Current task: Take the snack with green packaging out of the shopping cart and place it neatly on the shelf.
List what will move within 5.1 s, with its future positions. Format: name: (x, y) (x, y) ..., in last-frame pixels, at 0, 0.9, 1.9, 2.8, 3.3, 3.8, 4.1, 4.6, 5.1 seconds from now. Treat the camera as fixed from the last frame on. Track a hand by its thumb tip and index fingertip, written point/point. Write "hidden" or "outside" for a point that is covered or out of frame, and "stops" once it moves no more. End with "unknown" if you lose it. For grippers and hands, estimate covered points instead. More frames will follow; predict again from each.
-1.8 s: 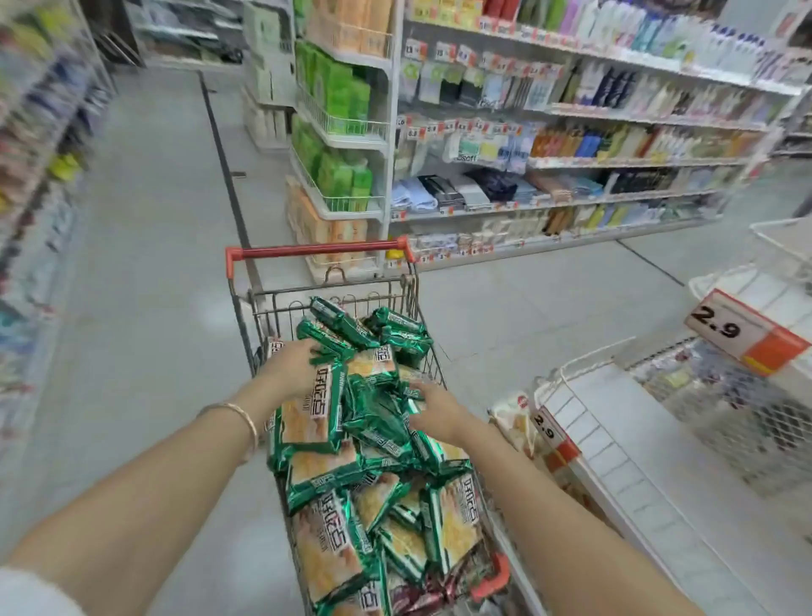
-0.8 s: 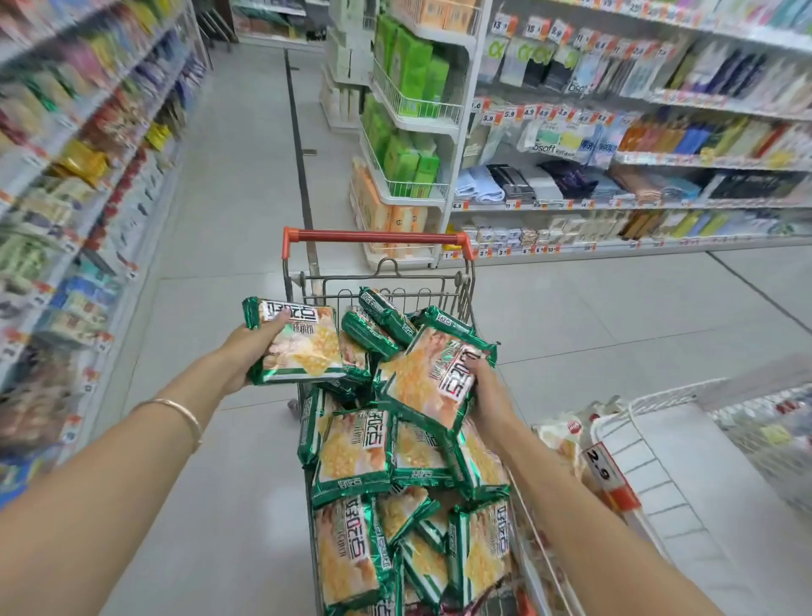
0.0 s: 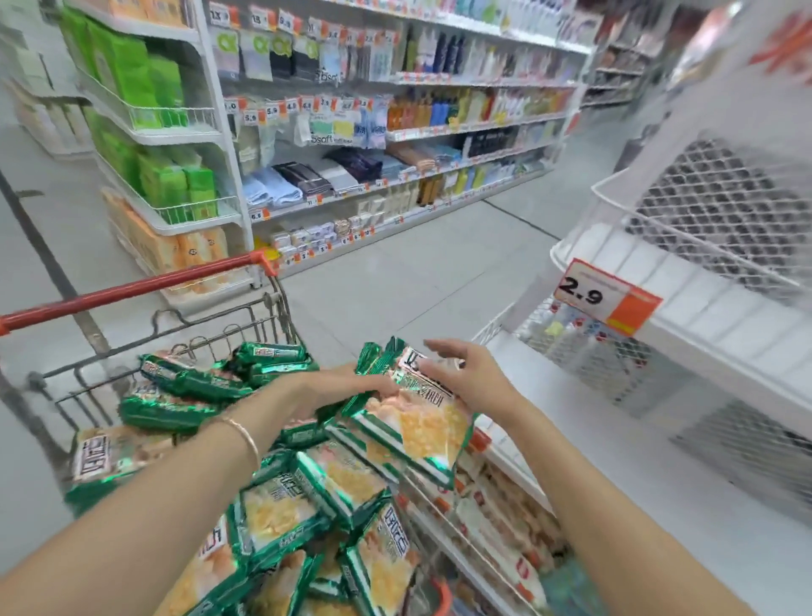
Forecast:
green snack pack: (374, 429) (556, 333) (551, 325) stops
green snack pack: (419, 417) (546, 368) (535, 357) (539, 343) stops
green snack pack: (345, 478) (345, 478) (345, 478) (345, 478) (330, 470) (272, 462) (277, 463) (319, 463) (457, 349)
green snack pack: (383, 559) (383, 559) (383, 559) (383, 559) (383, 559) (383, 559) (376, 538) (381, 453) (508, 373)
left hand: (411, 393)/(375, 393) (544, 374)/(523, 300) (516, 365)/(542, 310) (362, 403)/(363, 374) (257, 448)/(257, 426) (277, 461)/(271, 457) (279, 454)/(267, 452) (329, 413)/(303, 416) (491, 365)/(481, 354)
right hand: (417, 368)/(422, 348) (542, 370)/(564, 353) (531, 373)/(559, 334) (439, 417)/(438, 390) (329, 495)/(346, 456) (381, 494)/(392, 462) (352, 591)/(376, 513) (369, 511)/(391, 443) (509, 406)/(518, 383)

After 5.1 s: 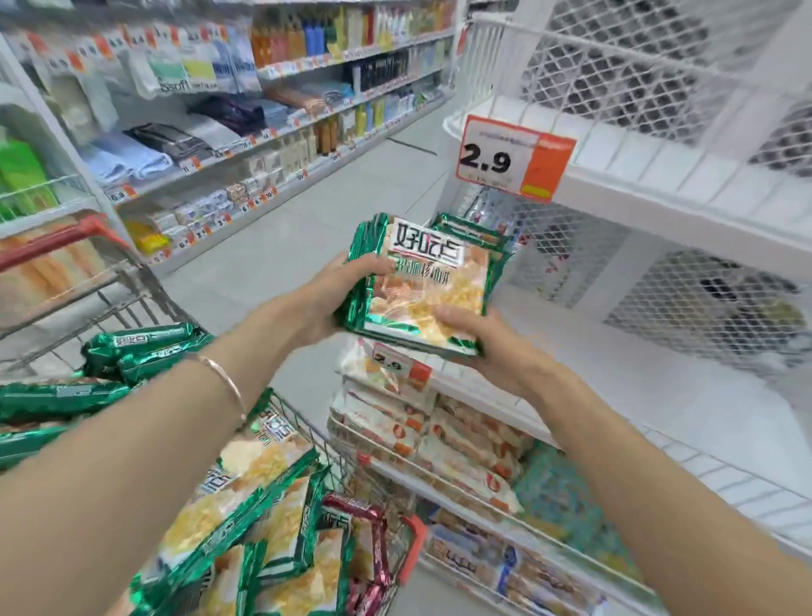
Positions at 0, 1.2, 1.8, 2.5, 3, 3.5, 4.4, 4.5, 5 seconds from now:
green snack pack: (362, 274) (454, 262) stops
green snack pack: (425, 286) (440, 298) (432, 296) (438, 286) stops
green snack pack: outside outside outside outside (79, 602) outside (210, 429) (279, 381) (462, 243)
green snack pack: outside outside outside outside outside outside (291, 421) (357, 382) (451, 289)
left hand: (400, 279)/(393, 275) (427, 308)/(451, 231) (423, 299)/(428, 221) (118, 469)/(104, 429) (1, 523)/outside outside (186, 323)/(222, 357) (316, 311)/(291, 319) (435, 267)/(432, 228)
right hand: (429, 319)/(442, 299) (449, 311)/(474, 240) (448, 286)/(469, 242) (231, 480)/(243, 440) (132, 546)/(170, 546) outside (329, 362)/(351, 371) (388, 320)/(396, 344) (470, 295)/(496, 250)

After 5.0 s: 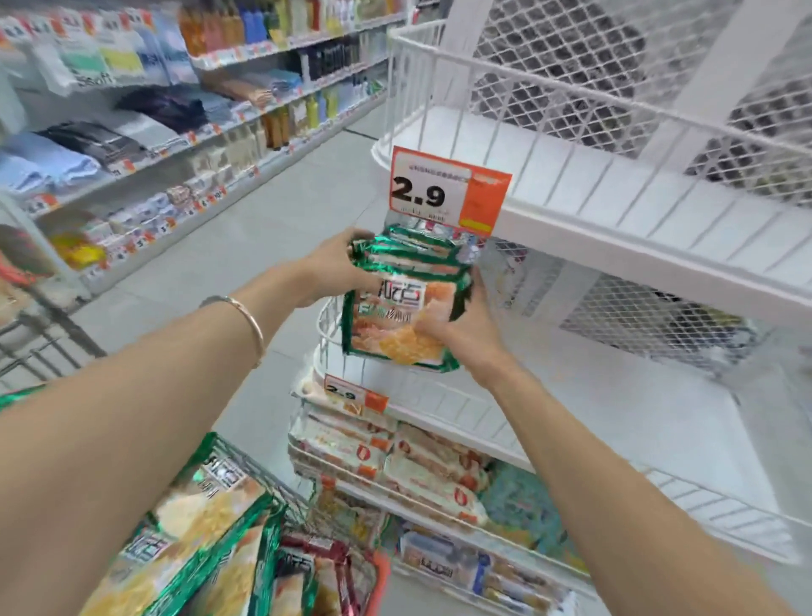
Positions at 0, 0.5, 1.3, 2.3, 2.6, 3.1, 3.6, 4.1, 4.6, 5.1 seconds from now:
green snack pack: (409, 268) (392, 307) (384, 314) (378, 317) stops
green snack pack: (400, 318) (377, 354) (369, 354) stops
green snack pack: hidden hidden hidden (107, 609) outside outside outside (359, 354) (519, 298) (506, 272)
green snack pack: outside outside outside outside outside outside (162, 542) (436, 354) (502, 337) (471, 302)
left hand: (383, 294)/(378, 249) (348, 335)/(370, 280) (376, 318)/(374, 274) outside outside outside outside (433, 348)/(390, 336) (500, 344)/(482, 261) (464, 307)/(492, 250)
right hand: (420, 324)/(445, 273) (382, 358)/(421, 296) (399, 337)/(395, 305) (131, 568)/(204, 554) (137, 589)/(168, 556) outside (196, 496)/(197, 495) (460, 357)/(443, 353) (513, 347)/(532, 318) (488, 309)/(527, 267)

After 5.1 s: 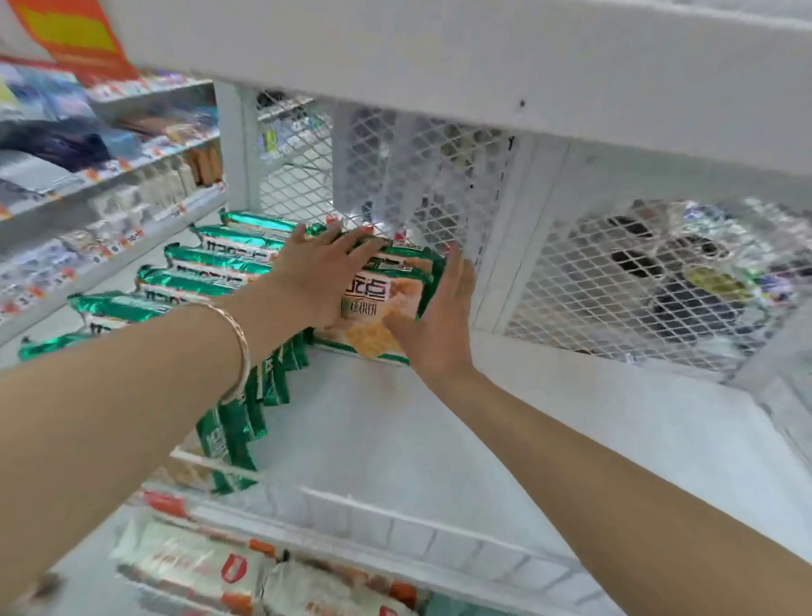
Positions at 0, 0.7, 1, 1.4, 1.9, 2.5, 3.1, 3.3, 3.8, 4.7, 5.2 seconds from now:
green snack pack: (403, 258) (383, 250) stops
green snack pack: (374, 311) (357, 307) (380, 284) stops
green snack pack: outside outside outside outside outside outside hidden outside (406, 290) (370, 285) (364, 300)
green snack pack: outside outside outside outside outside outside hidden outside (389, 363) (346, 352) (359, 343)
left hand: (353, 319)/(382, 229) (256, 280)/(237, 226) outside unknown
right hand: (386, 316)/(434, 248) (345, 315)/(357, 240) outside outside unknown

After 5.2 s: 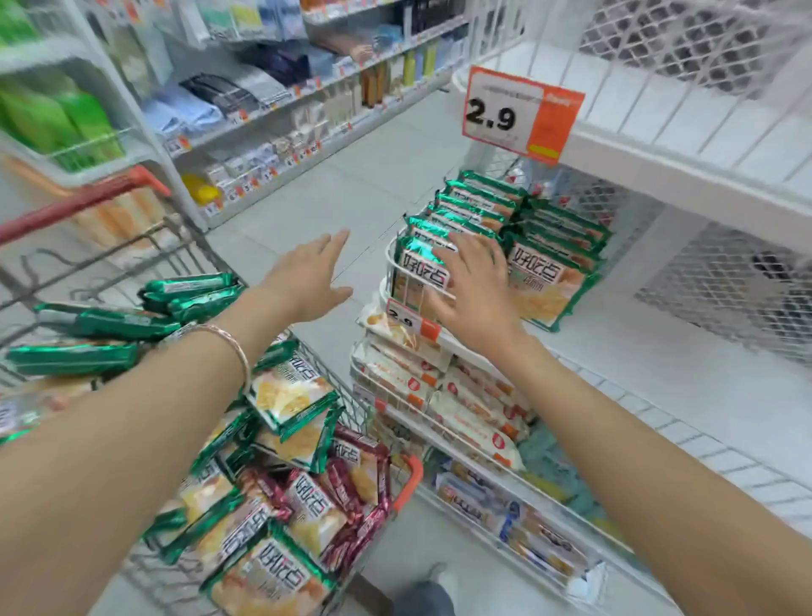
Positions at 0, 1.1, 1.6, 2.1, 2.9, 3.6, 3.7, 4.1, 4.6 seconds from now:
green snack pack: (270, 578) (243, 442) (165, 428) (147, 403) (578, 249) (533, 286) stops
green snack pack: (292, 391) (289, 387) (294, 392) (249, 378) (561, 293) (522, 323) stops
left hand: (350, 290)/(343, 227) (222, 456)/(217, 449) (95, 412)/(151, 437) (107, 357)/(157, 369) (557, 285)/(529, 232) (532, 305)/(526, 246) (524, 302)/(522, 241) (519, 299)/(513, 241) (539, 302)/(535, 235)
right hand: (428, 286)/(434, 253) (275, 391)/(291, 381) (288, 403)/(303, 406) (248, 370)/(249, 388) (569, 292)/(607, 266) (574, 270)/(577, 269) (571, 279)/(591, 250) (554, 279)/(565, 244) (585, 258)/(603, 235)

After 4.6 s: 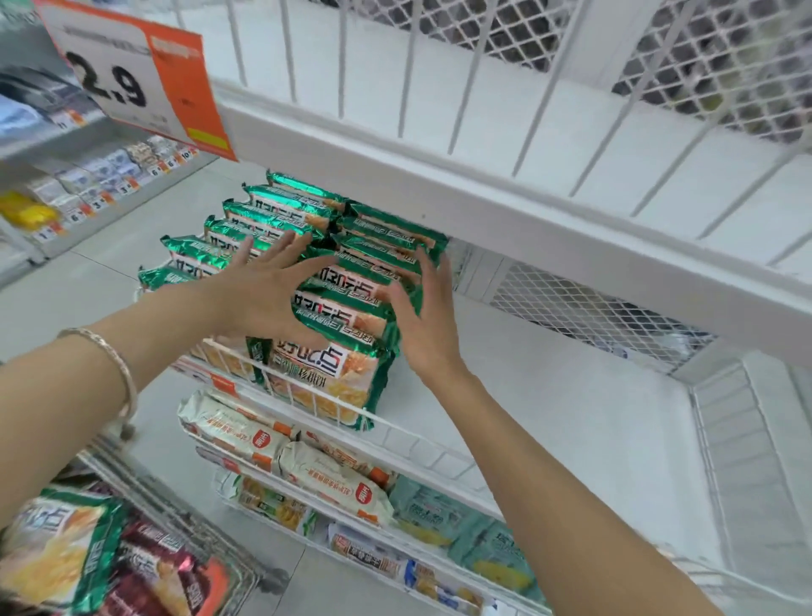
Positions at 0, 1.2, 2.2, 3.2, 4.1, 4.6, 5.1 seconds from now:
green snack pack: hidden hidden outside outside outside (296, 278) (496, 303)
green snack pack: outside outside outside outside outside (367, 321) (468, 344)
left hand: (334, 343)/(336, 253) (312, 355)/(314, 265) outside outside outside (361, 262)/(353, 289) (459, 348)/(463, 268)
right hand: (389, 278)/(417, 245) (322, 311)/(345, 259) outside outside outside (384, 321)/(374, 316) (463, 373)/(482, 340)

